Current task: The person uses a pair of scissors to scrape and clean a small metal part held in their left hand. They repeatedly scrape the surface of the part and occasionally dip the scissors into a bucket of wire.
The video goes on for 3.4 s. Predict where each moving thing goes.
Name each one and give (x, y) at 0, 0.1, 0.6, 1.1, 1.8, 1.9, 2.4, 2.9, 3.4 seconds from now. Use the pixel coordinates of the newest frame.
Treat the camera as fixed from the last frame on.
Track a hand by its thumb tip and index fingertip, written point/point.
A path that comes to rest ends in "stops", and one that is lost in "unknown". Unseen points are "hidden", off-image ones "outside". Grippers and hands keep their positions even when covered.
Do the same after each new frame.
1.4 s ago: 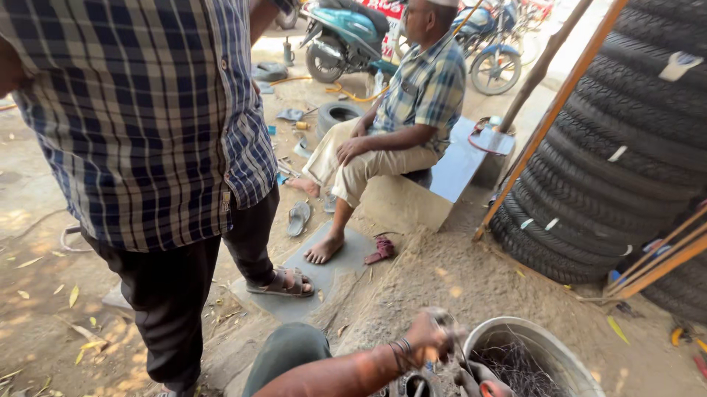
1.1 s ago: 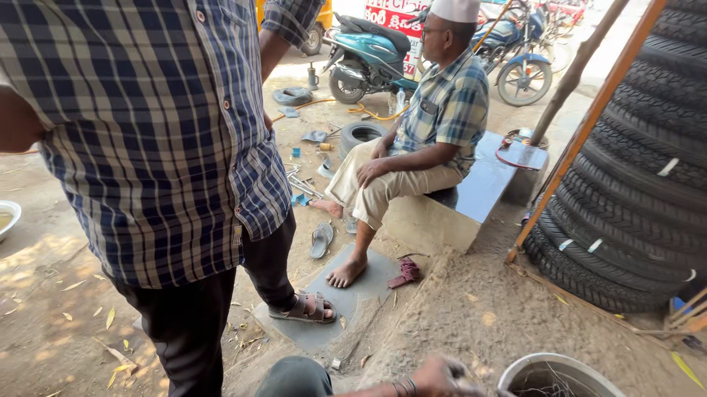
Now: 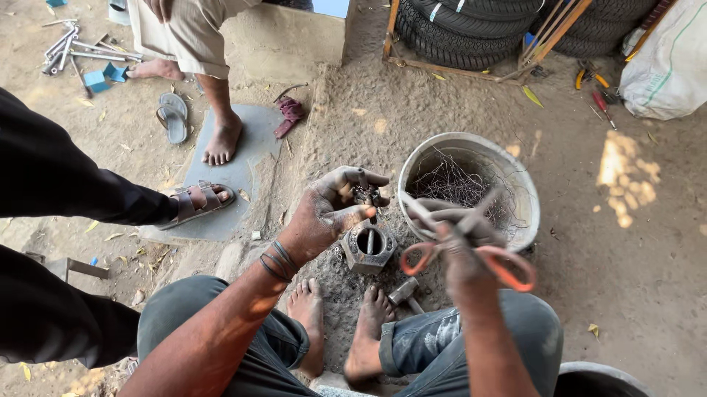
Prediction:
orange-handled scissors: (455, 240) (441, 242) (414, 253) (427, 244) (428, 244) (434, 246) (472, 240) (488, 247) (470, 253)
small metal motor armature with shaft: (367, 196) (368, 199) (365, 202) (384, 220) (376, 213) (378, 210) (365, 208) (338, 176) (328, 179)
left hand: (374, 211)/(380, 178) (376, 216)/(382, 188) (385, 211)/(372, 184) (384, 234)/(393, 213) (380, 211)/(381, 198) (383, 211)/(382, 200) (359, 188)/(371, 198) (355, 168)/(331, 165) (327, 156)/(329, 164)
right hand: (441, 221)/(433, 211) (426, 230)/(416, 219) (410, 230)/(406, 217) (407, 230)/(407, 220) (409, 227)/(416, 230) (411, 228)/(421, 234) (469, 210)/(471, 213) (477, 219)/(481, 221) (465, 221)/(456, 208)

